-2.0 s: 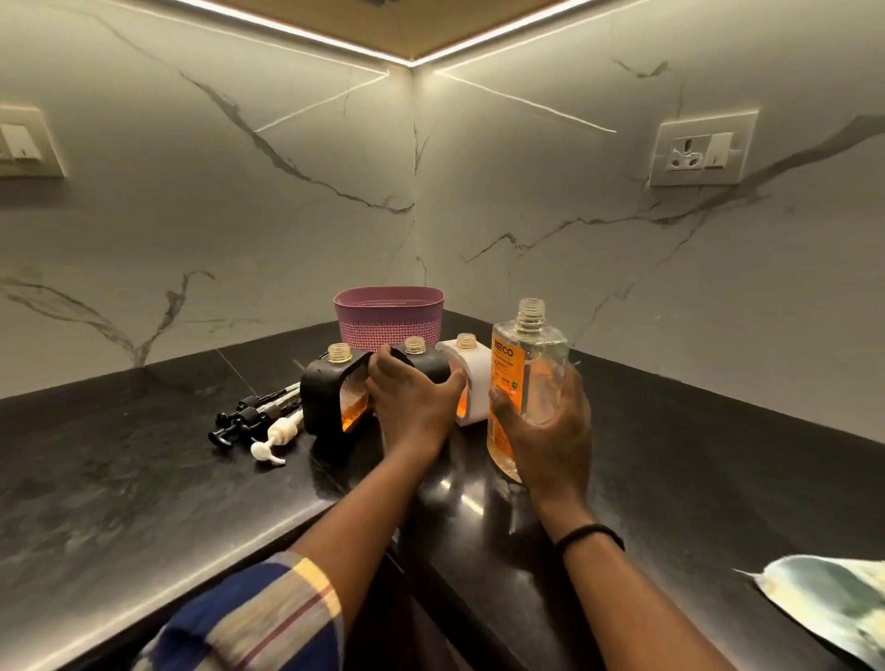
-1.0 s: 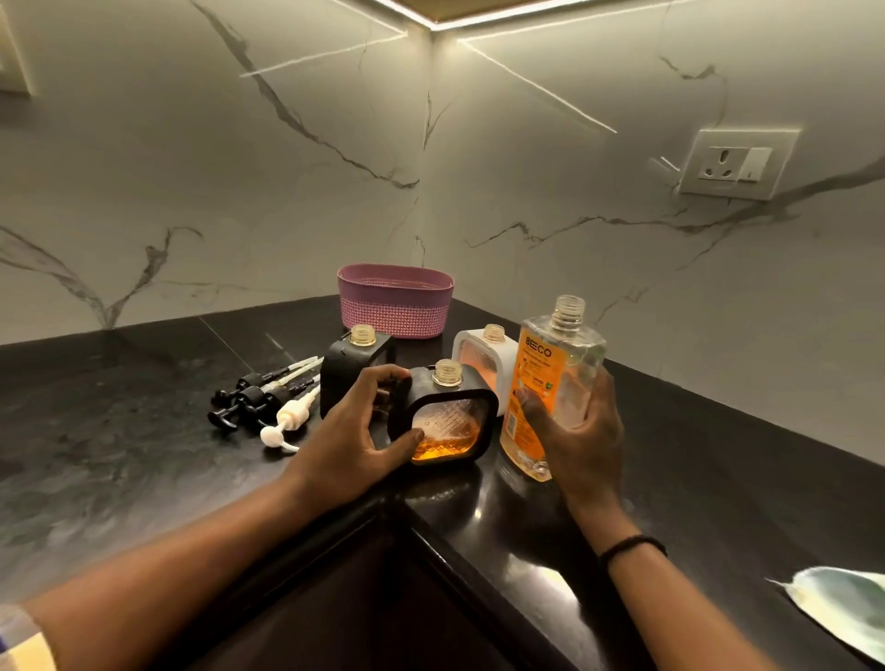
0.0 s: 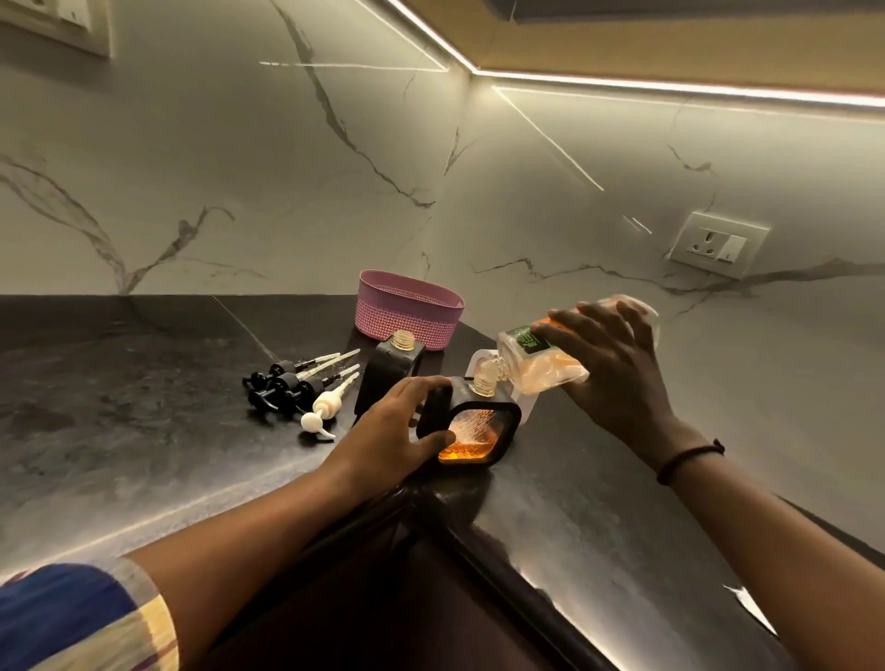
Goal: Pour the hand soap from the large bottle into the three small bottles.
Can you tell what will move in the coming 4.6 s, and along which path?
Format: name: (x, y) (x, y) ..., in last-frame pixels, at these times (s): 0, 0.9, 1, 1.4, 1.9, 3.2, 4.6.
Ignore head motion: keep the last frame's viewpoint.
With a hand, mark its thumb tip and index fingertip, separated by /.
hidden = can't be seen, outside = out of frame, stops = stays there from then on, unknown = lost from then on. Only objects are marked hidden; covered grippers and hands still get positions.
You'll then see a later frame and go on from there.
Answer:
large clear soap bottle with orange label: (570, 346) (566, 315) (564, 312) (559, 305) (562, 311) (596, 416) (585, 405)
small black dispenser bottle: (472, 425) (473, 425) (473, 425) (472, 426) (472, 426) (464, 392) (457, 379)
small white dispenser bottle: (514, 392) (514, 392) (514, 392) (514, 392) (514, 392) (514, 392) (507, 447)
left hand: (451, 437)/(449, 376) (451, 436)/(448, 376) (451, 437)/(447, 375) (451, 437)/(448, 374) (452, 438)/(449, 374) (488, 420)/(461, 373) (488, 477)/(487, 401)
right hand: (562, 364)/(548, 324) (565, 343)/(532, 303) (563, 342)/(529, 302) (556, 335)/(520, 302) (561, 341)/(525, 303) (584, 413)/(614, 393) (562, 424)/(609, 390)

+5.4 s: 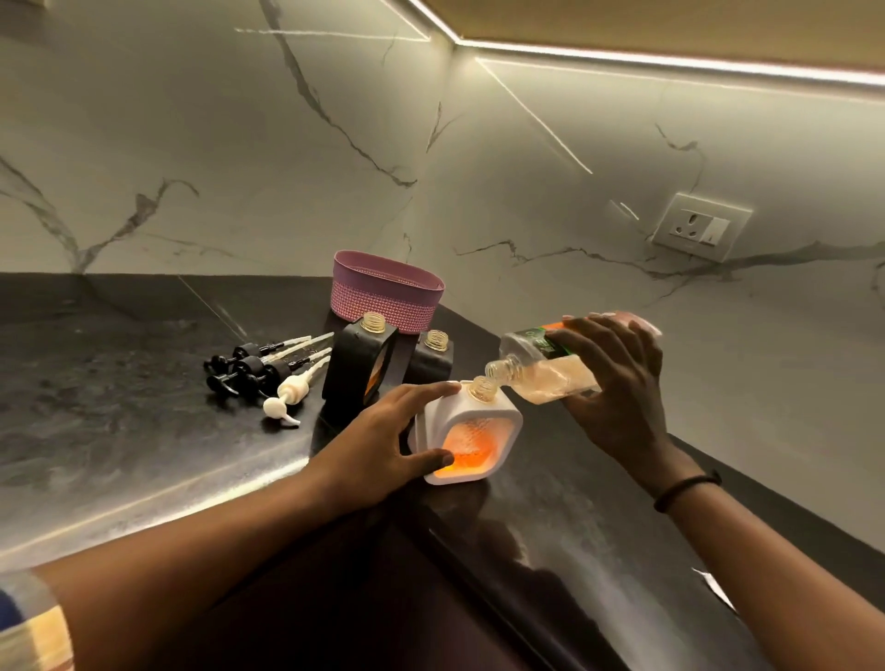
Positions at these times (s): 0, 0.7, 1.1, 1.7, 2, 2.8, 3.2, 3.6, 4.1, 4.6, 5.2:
large clear soap bottle with orange label: (574, 358) (573, 316) (570, 305) (564, 296) (563, 291) (569, 315) (565, 376) (565, 400) (577, 406) (517, 409) (464, 407)
small white dispenser bottle: (469, 433) (467, 433) (467, 434) (466, 434) (465, 435) (465, 435) (474, 434) (502, 432) (532, 403) (539, 398) (550, 392)
left hand: (451, 461)/(456, 379) (450, 459)/(458, 379) (451, 460)/(459, 379) (452, 460)/(458, 379) (452, 460)/(458, 380) (452, 462)/(460, 381) (451, 464)/(457, 382) (462, 468)/(455, 386) (499, 435)/(484, 370) (417, 427)/(416, 385) (263, 363)/(260, 352)
right hand: (555, 380)/(561, 331) (566, 351)/(542, 307) (566, 344)/(537, 302) (563, 337)/(526, 298) (561, 333)/(521, 299) (561, 352)/(538, 309) (552, 404)/(557, 350) (549, 405)/(581, 372) (564, 403)/(591, 382) (496, 413)/(527, 373) (447, 429)/(481, 374)

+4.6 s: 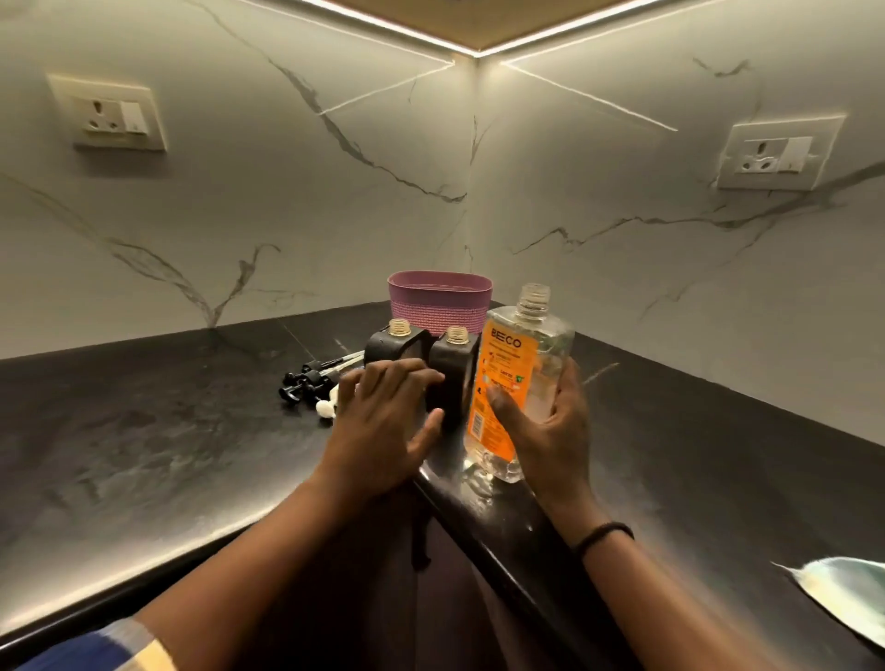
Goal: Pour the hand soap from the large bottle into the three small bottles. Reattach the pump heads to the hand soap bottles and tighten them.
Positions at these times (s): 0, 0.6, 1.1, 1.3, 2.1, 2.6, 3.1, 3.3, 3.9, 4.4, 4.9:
large clear soap bottle with orange label: (516, 387) (464, 391) (466, 390) (470, 389) (512, 380) (535, 377) (510, 379) (519, 386) (529, 392) stops
black pump head with long tube: (317, 378) (317, 378) (309, 373) (313, 372) (256, 262) (321, 210) (426, 242) (483, 240) (522, 274) (533, 265) (531, 268)
left hand: (428, 414)/(423, 376) (317, 374)/(316, 366) (306, 376)/(301, 378) (306, 368)/(298, 376) (230, 276)/(245, 251) (289, 205)/(311, 186) (408, 238)/(422, 217) (471, 253)/(481, 219) (532, 285)/(527, 231) (548, 285)/(520, 239) (543, 288)/(526, 252)
right hand: (487, 392)/(530, 352) (442, 411)/(484, 359) (449, 421)/(485, 365) (448, 418)/(486, 367) (499, 414)/(534, 354) (516, 406)/(554, 346) (490, 414)/(532, 346) (497, 405)/(546, 344) (512, 393)/(556, 348) stops

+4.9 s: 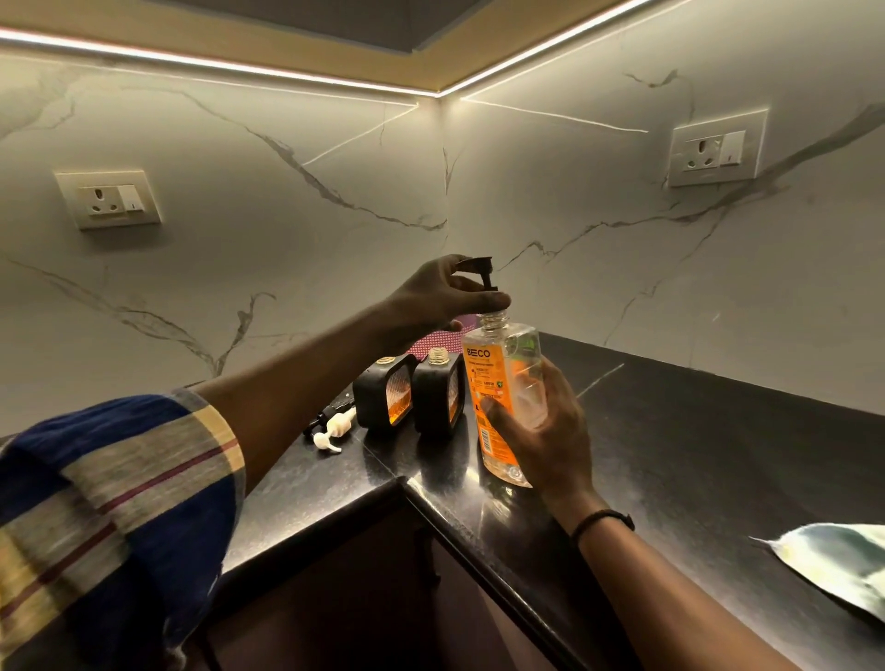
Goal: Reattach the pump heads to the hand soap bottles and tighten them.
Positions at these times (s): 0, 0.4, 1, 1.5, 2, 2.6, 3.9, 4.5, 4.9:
large clear soap bottle with orange label: (506, 401) (500, 406) (502, 406) (503, 406) (508, 407) (626, 390) (620, 323) stops
black pump head with long tube: (488, 286) (490, 298) (494, 298) (494, 302) (503, 302) (643, 290) (625, 256) stops
left hand: (501, 304)/(486, 273) (498, 319)/(486, 283) (499, 314)/(485, 282) (495, 316)/(485, 286) (514, 323)/(505, 312) (587, 344)/(579, 317) (564, 397)/(571, 384) (398, 405)/(388, 382) (347, 422)/(326, 408)
right hand: (487, 399)/(527, 357) (483, 404)/(522, 359) (484, 400)/(522, 361) (484, 402)/(520, 364) (492, 400)/(522, 365) (603, 383)/(649, 359) (615, 338)/(615, 363) (481, 386)/(520, 358) (482, 392)/(534, 372)

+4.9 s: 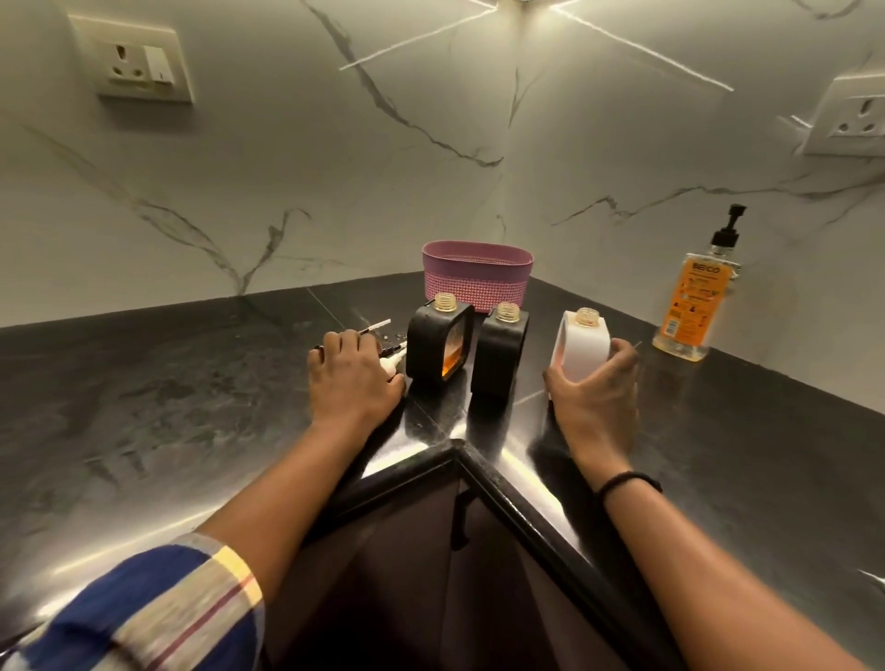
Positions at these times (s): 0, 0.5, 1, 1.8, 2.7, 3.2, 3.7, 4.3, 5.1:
small white dispenser bottle: (579, 353) (586, 370) (599, 346) (620, 342) (601, 363) (599, 368) (601, 368) (607, 365) (587, 364)
white pump head: (390, 364) (353, 338) (487, 254) (578, 249) (591, 291) (586, 299) (592, 294) (602, 296) (595, 307)
left hand: (394, 369)/(371, 350) (364, 346)/(347, 335) (491, 279)/(489, 240) (579, 269)/(593, 232) (607, 314)/(586, 251) (595, 315)/(577, 258) (613, 322)/(577, 264) (614, 318)/(597, 271) (539, 301)/(538, 284)
right hand: (554, 360)/(615, 347) (577, 363)/(615, 357) (581, 354)/(626, 334) (602, 349)/(646, 329) (608, 348)/(633, 334) (610, 349)/(628, 336) (612, 345)/(631, 335) (620, 344)/(640, 333) (580, 363)/(618, 352)

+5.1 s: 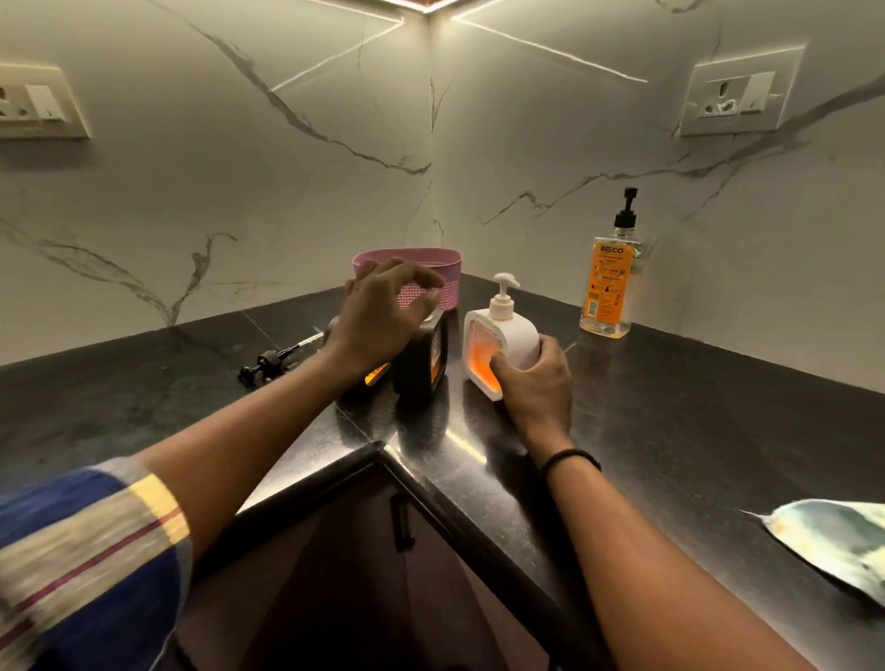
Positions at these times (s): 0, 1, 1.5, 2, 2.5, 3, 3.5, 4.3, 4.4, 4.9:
small black dispenser bottle: (420, 360) (420, 352) (422, 354) (420, 347) (422, 357) (434, 358) (431, 357) (439, 353) stops
black pump head with short tube: hidden (267, 354) (262, 280) (344, 245) (402, 265) (427, 294) (424, 291) (433, 286) stops
left hand: (436, 297)/(436, 282) (287, 365)/(272, 358) (281, 294)/(280, 271) (344, 267)/(353, 247) (402, 291)/(414, 264) (429, 317)/(423, 273) (437, 312)/(420, 268) (454, 305)/(436, 302) stops
right hand: (491, 352)/(528, 338) (415, 351)/(454, 330) (404, 359)/(435, 339) (410, 362)/(436, 326) (410, 356)/(437, 343) (422, 348)/(450, 334) (424, 346)/(450, 332) (431, 340)/(460, 318) (432, 340)/(460, 321) (441, 339)/(466, 317)

